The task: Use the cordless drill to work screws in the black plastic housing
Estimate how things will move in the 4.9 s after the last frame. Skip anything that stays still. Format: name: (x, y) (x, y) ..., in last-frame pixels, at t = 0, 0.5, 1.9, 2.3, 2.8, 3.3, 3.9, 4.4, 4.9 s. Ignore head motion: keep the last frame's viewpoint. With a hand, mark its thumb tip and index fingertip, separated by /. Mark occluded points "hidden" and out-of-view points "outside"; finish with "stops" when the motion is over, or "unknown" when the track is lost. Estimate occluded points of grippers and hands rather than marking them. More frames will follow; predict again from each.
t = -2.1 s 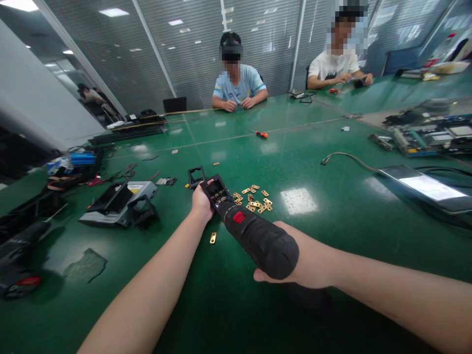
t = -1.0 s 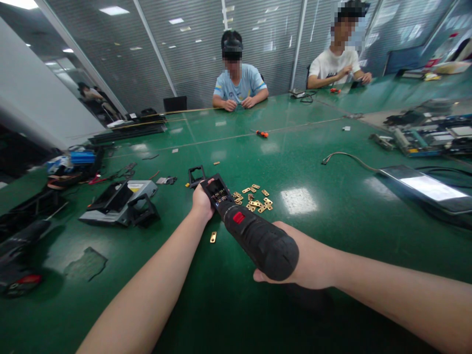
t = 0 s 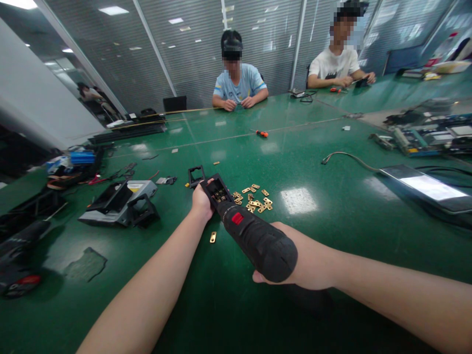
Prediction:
right hand: (255, 285)/(266, 265) (257, 290)/(260, 265) (267, 308)/(269, 280) (267, 310)/(267, 283) (269, 312)/(271, 280) (269, 313)/(269, 283) (269, 313)/(270, 281) (265, 313)/(267, 282) (264, 315)/(265, 281)

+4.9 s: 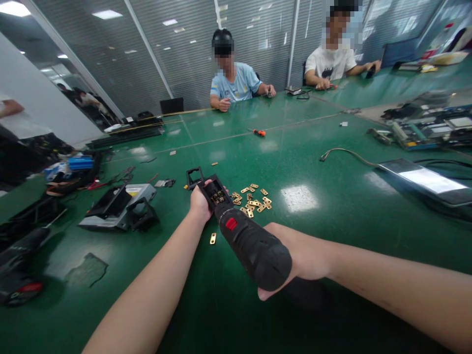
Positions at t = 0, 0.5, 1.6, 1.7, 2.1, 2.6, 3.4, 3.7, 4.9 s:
right hand: (263, 317)/(265, 282) (266, 317)/(266, 279) (266, 308)/(270, 276) (267, 308)/(270, 276) (267, 310)/(270, 274) (268, 310)/(269, 274) (267, 312)/(269, 278) (267, 310)/(270, 276) (267, 307)/(262, 273)

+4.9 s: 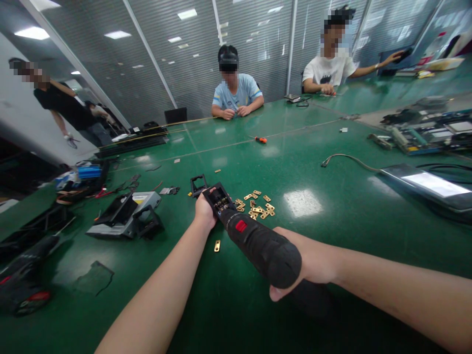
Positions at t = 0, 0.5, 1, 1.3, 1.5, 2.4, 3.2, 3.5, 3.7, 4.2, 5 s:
right hand: (274, 316)/(268, 281) (275, 319)/(279, 281) (275, 319)/(278, 283) (276, 317)/(277, 286) (275, 315)/(275, 289) (274, 314)/(274, 289) (277, 318)/(277, 285) (274, 314)/(277, 284) (274, 314)/(275, 283) (277, 317)/(273, 284) (275, 312)/(274, 288)

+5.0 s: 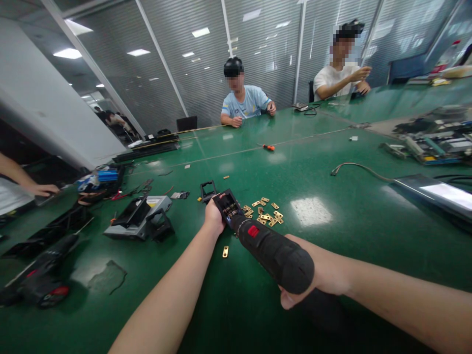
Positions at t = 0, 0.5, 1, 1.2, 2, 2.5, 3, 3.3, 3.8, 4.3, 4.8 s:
right hand: (285, 321)/(284, 296) (285, 322)/(284, 291) (288, 323)/(285, 292) (288, 319)/(281, 288) (287, 321)/(283, 292) (286, 318)/(276, 284) (289, 319)/(274, 286) (291, 323)/(276, 287) (286, 321)/(282, 290) (287, 319)/(284, 293) (291, 329)/(285, 292)

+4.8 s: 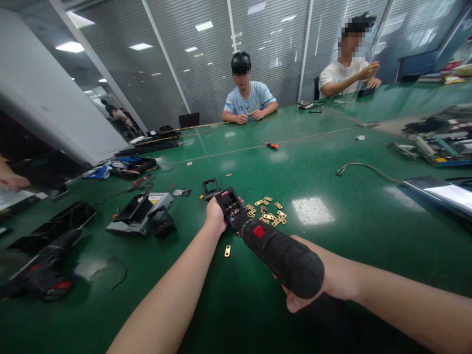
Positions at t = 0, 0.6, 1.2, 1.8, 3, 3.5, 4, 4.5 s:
right hand: (296, 334)/(289, 294) (295, 327)/(280, 285) (293, 328)/(280, 287) (293, 321)/(278, 283) (292, 312)/(275, 279) (294, 320)/(276, 281) (295, 322)/(288, 292) (295, 327)/(286, 291)

